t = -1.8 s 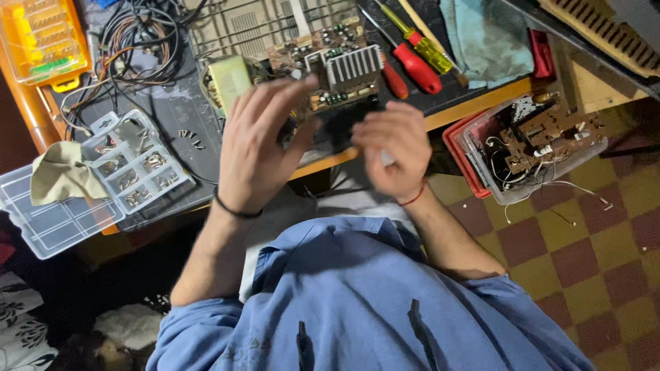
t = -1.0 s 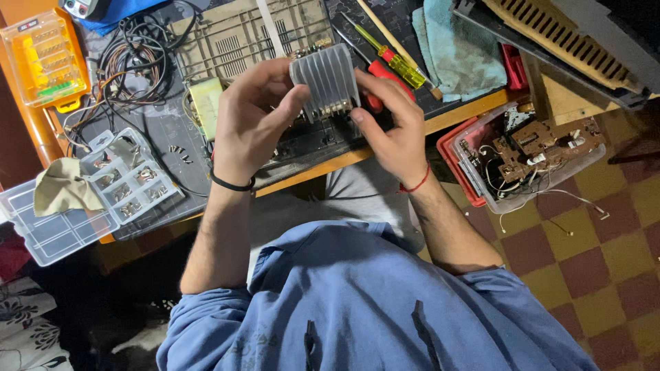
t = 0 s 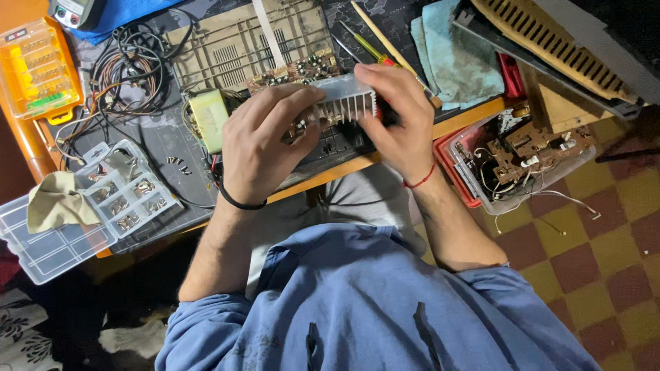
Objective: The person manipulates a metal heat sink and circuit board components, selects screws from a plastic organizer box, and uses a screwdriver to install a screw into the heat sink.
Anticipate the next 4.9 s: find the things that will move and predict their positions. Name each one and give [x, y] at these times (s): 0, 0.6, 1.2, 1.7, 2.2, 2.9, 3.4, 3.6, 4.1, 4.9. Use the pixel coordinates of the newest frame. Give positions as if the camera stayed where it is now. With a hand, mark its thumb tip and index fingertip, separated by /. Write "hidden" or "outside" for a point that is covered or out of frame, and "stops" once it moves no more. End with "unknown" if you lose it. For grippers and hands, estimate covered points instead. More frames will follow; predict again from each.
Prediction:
circuit board with finned metal heat sink: [332, 99] [325, 91] [320, 96] [318, 96] [319, 99] [317, 99] [368, 95] stops
left hand: [316, 111]/[318, 94] [284, 97]/[284, 75] [280, 86]/[279, 88] [281, 79]/[281, 92] [324, 127]/[317, 86] [306, 110]/[301, 73] [242, 150]/[247, 140] [228, 197]/[243, 184] [143, 218]/[134, 203] [170, 243]/[164, 237]
right hand: [357, 106]/[359, 72] [345, 104]/[354, 75] [339, 109]/[347, 77] [337, 108]/[344, 76] [341, 113]/[340, 76] [337, 133]/[348, 79] [337, 136]/[344, 100] [300, 179]/[295, 160] [229, 221]/[217, 209] [198, 219]/[181, 204]

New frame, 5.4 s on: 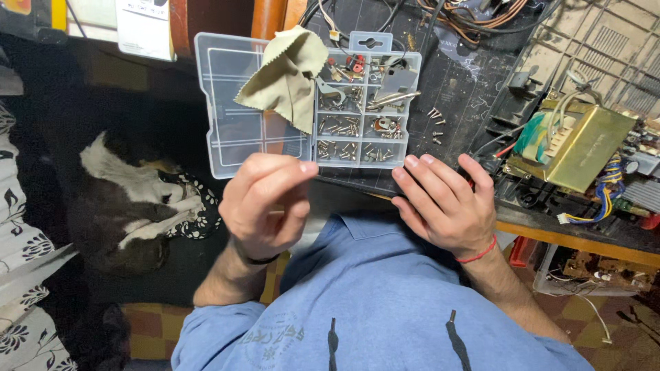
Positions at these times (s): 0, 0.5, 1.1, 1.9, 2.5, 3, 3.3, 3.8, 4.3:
left hand: [312, 210]/[314, 166] [312, 142]/[318, 118] [339, 165]/[330, 143] [336, 153]/[333, 128] [362, 152]/[361, 153] [434, 158]/[438, 149] [460, 154]/[466, 156] [448, 151]/[458, 157] [437, 156]/[442, 160]
right hand: [398, 198]/[393, 173] [395, 199]/[394, 173] [395, 199]/[395, 174] [396, 197]/[395, 174] [399, 202]/[396, 175] [434, 237]/[423, 216] [466, 263]/[453, 247] [546, 283]/[533, 264] [535, 273]/[521, 253]

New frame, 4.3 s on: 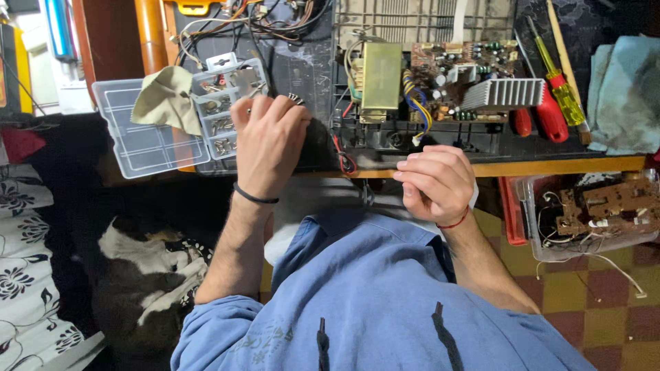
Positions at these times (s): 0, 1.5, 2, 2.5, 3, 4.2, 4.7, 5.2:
circuit board with finned metal heat sink: [485, 89] [485, 89] [485, 89] [496, 91] [503, 49] [506, 49] stops
small silver screw: hidden [436, 166] [502, 145] [509, 136] [508, 90] [485, 96] [490, 89] [486, 93]
left hand: [305, 122]/[307, 123] [452, 166]/[460, 164] [502, 135]/[552, 69] [505, 118]/[515, 80] [517, 57]/[517, 12] [516, 58]/[510, 29] [510, 63]/[507, 27] [506, 64]/[506, 30]
right hand: [401, 185]/[394, 177] [459, 173]/[456, 171] [545, 152]/[543, 152] [551, 139]/[555, 139] [551, 84]/[549, 82] [519, 94]/[519, 100] [521, 88]/[527, 87] [519, 91]/[526, 94]

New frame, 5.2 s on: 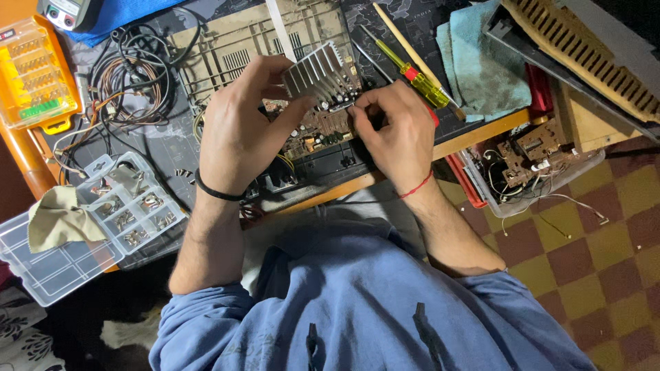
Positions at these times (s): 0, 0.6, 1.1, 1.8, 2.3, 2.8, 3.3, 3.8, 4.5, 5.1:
circuit board with finned metal heat sink: [317, 83] [317, 85] [318, 86] [323, 88] [334, 104] [339, 108] stops
small silver screw: [351, 105] [352, 104] [351, 104] [352, 104] [380, 110] [380, 133] [344, 164] [267, 197] [225, 183] [194, 173]
left hand: [309, 102]/[292, 74] [310, 103]/[294, 77] [312, 103]/[294, 76] [314, 107]/[294, 78] [334, 127]/[315, 101] [345, 130]/[324, 107] [330, 178]/[312, 166] [242, 218]/[243, 216] [180, 188]/[176, 195] [117, 215]/[110, 213]
right hand: [356, 107]/[362, 107] [359, 107]/[359, 105] [358, 106]/[358, 104] [359, 109]/[363, 107] [387, 115]/[390, 118] [390, 136]/[388, 135] [344, 168]/[345, 167] [258, 201]/[256, 197] [210, 233]/[202, 221] [216, 224]/[206, 215]

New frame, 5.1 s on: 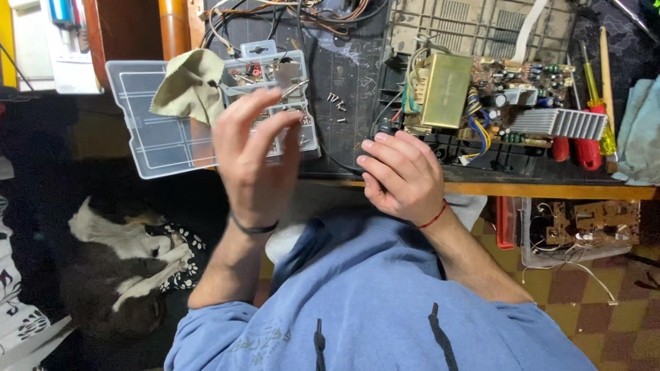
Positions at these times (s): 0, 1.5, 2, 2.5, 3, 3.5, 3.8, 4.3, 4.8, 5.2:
left hand: [295, 119]/[298, 114] [249, 119]/[260, 128] [265, 122]/[270, 125] [278, 125]/[271, 138] [229, 114]/[239, 126] [240, 130]/[253, 136] [256, 146]/[273, 142] [287, 161]/[279, 144] [288, 160]/[285, 144] [268, 149]/[262, 143]

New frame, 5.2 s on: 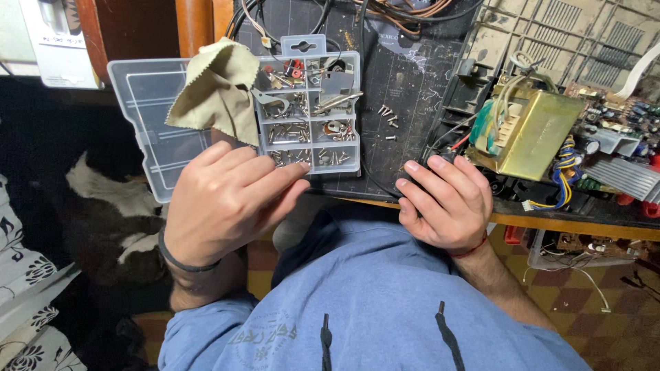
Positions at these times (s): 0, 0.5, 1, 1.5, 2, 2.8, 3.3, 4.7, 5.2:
left hand: [307, 180]/[301, 171] [327, 191]/[313, 172] [326, 194]/[308, 171] [336, 195]/[325, 166] [336, 198]/[321, 165] [308, 168]/[297, 156] [337, 177]/[329, 136] [352, 175]/[326, 136] [341, 171]/[309, 134]

